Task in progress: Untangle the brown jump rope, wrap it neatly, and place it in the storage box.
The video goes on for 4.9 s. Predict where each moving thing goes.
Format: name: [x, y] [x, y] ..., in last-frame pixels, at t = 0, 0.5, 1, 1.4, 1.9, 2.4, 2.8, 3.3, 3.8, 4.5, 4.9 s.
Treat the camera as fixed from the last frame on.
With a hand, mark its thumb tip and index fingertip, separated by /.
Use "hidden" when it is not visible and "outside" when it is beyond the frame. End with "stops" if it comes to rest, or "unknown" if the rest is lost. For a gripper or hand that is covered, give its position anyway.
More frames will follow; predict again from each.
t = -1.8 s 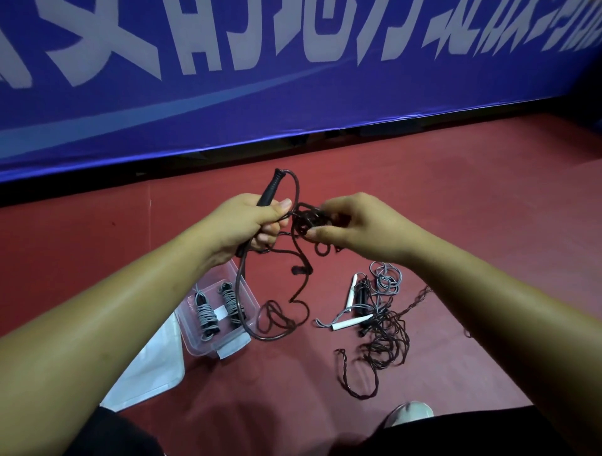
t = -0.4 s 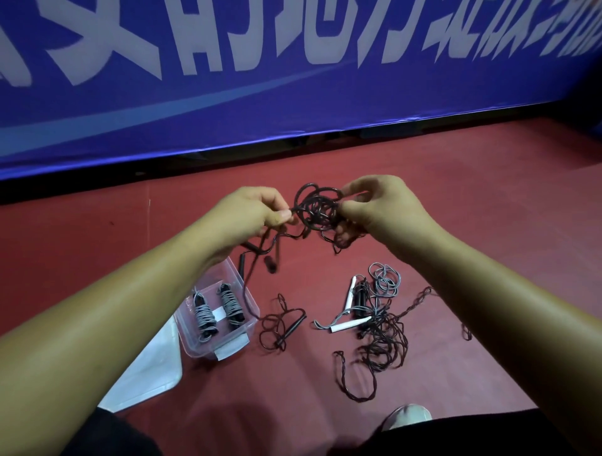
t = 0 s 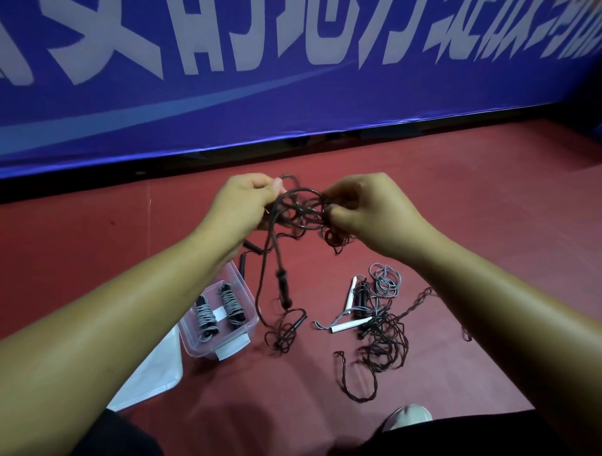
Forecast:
brown jump rope with black handles: [296, 216] [307, 222] [285, 221] [287, 229] [288, 204] [302, 199] [312, 260] [340, 252] [308, 212] [301, 233] [312, 244]
left hand: [278, 185]/[285, 198] [274, 238]/[288, 208] [269, 209]/[267, 214] [263, 220]/[264, 219] [277, 190]/[275, 182] [284, 188]/[279, 188] [285, 213]/[282, 223] [342, 254]/[338, 248] [292, 191]/[295, 214] [276, 225]/[273, 233] [302, 231]/[301, 242]
right hand: [330, 208]/[318, 199] [328, 201]/[338, 200] [359, 174]/[360, 177] [351, 177]/[354, 186] [322, 213]/[328, 216] [333, 193]/[335, 198] [337, 199]/[331, 204] [343, 181]/[349, 184] [331, 230]/[325, 222] [339, 239]/[339, 235] [316, 217]/[313, 220]

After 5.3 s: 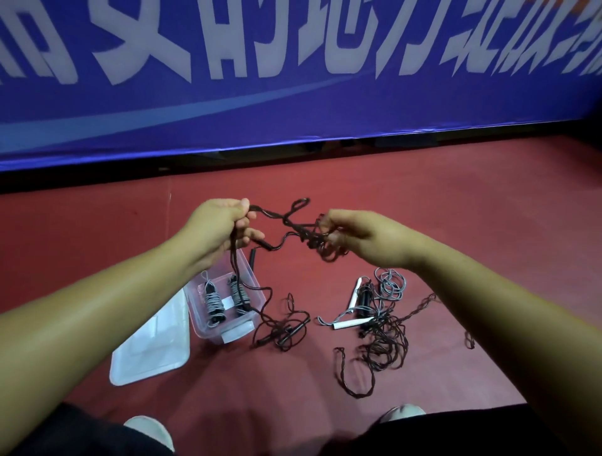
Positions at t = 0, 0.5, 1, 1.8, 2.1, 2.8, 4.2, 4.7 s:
brown jump rope with black handles: [290, 226] [283, 205] [317, 234] [290, 221] [291, 227] [286, 231] [296, 236] [298, 226]
left hand: [248, 203]/[253, 215] [225, 191]/[231, 203] [272, 222]/[274, 220] [262, 185]/[273, 195] [272, 179]/[282, 194] [297, 214]/[303, 216] [297, 222]/[295, 237] [304, 217]/[304, 228]
right hand: [326, 236]/[325, 239] [328, 194]/[343, 205] [334, 194]/[352, 201] [326, 206]/[327, 215] [327, 214]/[317, 220] [327, 215]/[337, 230] [319, 185]/[310, 182] [320, 195]/[320, 196]

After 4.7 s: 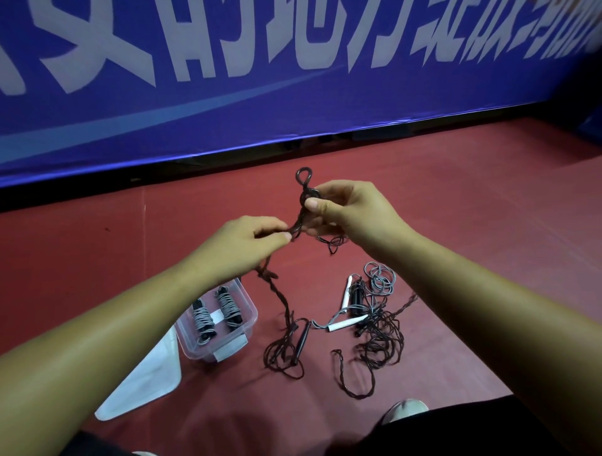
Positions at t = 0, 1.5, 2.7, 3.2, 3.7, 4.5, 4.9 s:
brown jump rope with black handles: [287, 240] [270, 252] [266, 258] [265, 259] [261, 262] [267, 262] [279, 259]
left hand: [292, 229]/[294, 240] [280, 221]/[274, 198] [292, 222]/[276, 203] [281, 215]/[281, 210] [285, 226]/[284, 224] [279, 196]/[281, 202] [279, 196]/[276, 194]
right hand: [308, 205]/[307, 206] [311, 219]/[309, 220] [297, 222]/[295, 200] [306, 209]/[308, 218] [304, 218]/[282, 194] [298, 203]/[318, 208] [300, 209]/[306, 196]

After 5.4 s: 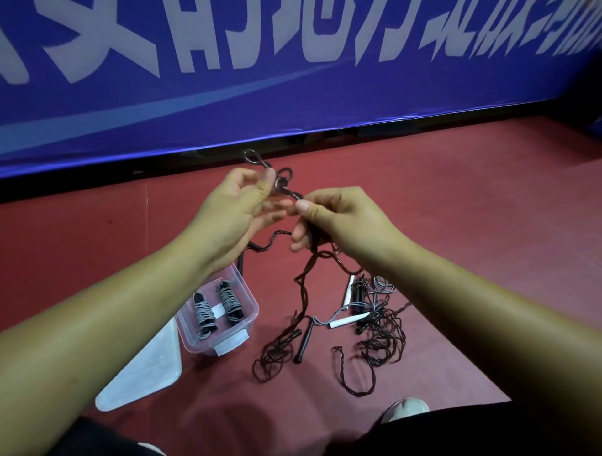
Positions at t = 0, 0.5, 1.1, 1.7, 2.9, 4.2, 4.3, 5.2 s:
brown jump rope with black handles: [312, 252] [300, 257] [289, 255] [285, 232] [279, 238] [281, 233] [272, 225] [280, 268]
left hand: [278, 171]/[276, 181] [303, 225]/[312, 238] [311, 235]/[315, 234] [237, 211]/[241, 211] [223, 200]/[227, 199] [259, 199]/[265, 212] [225, 188]/[233, 197] [301, 197]/[304, 191]
right hand: [302, 205]/[295, 219] [309, 210]/[309, 219] [313, 230]/[325, 241] [362, 202]/[360, 201] [362, 194]/[362, 205] [380, 195]/[378, 207] [386, 199]/[385, 211] [267, 254]/[284, 246]

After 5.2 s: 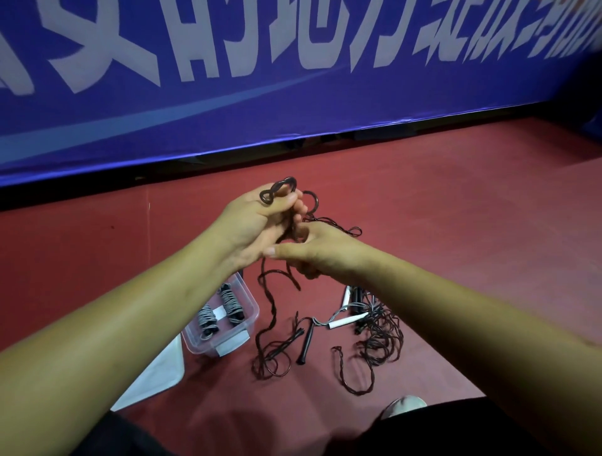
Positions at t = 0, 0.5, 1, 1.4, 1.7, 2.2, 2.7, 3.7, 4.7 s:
brown jump rope with black handles: [277, 268] [303, 252] [293, 236] [298, 275] [294, 216] [315, 260] [307, 271] [320, 243] [338, 276]
left hand: [297, 200]/[299, 195] [305, 231]/[306, 237] [284, 230]/[279, 246] [308, 212]/[300, 234] [271, 259]/[257, 269] [300, 216]/[295, 229] [301, 234]/[291, 238] [281, 239]/[278, 250] [295, 221]/[299, 216]
right hand: [265, 255]/[281, 248] [315, 184]/[317, 196] [339, 224]/[361, 245] [300, 243]/[304, 246] [379, 157]/[378, 161] [365, 287]/[323, 235] [313, 208]/[321, 224] [331, 272]/[328, 261] [333, 230]/[324, 239]

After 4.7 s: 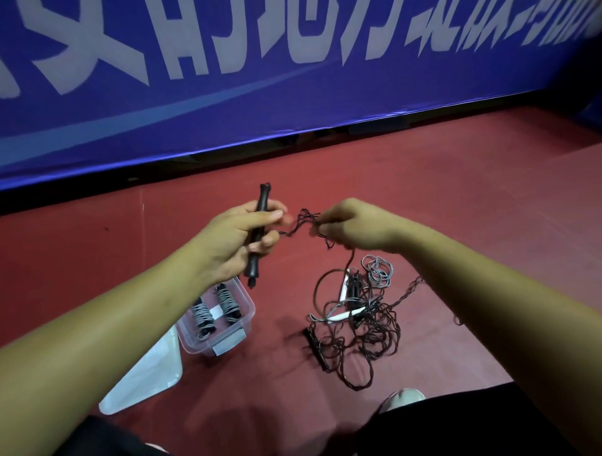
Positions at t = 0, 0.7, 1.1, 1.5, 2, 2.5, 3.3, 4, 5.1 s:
brown jump rope with black handles: [329, 273] [325, 241] [308, 266] [283, 220] [290, 246] [272, 217] [292, 262] [288, 269] [272, 279]
left hand: [283, 219]/[287, 213] [226, 200]/[226, 206] [294, 231]/[292, 241] [214, 178]/[209, 187] [265, 214]/[274, 203] [201, 175]/[193, 182] [275, 210]/[264, 225] [263, 218]/[268, 218] [226, 211]/[225, 224]
right hand: [323, 226]/[314, 235] [338, 247]/[347, 257] [295, 232]/[302, 241] [347, 263]/[345, 270] [298, 252]/[308, 266] [335, 254]/[338, 263] [294, 237]/[304, 249] [309, 242]/[315, 256] [319, 234]/[311, 244]

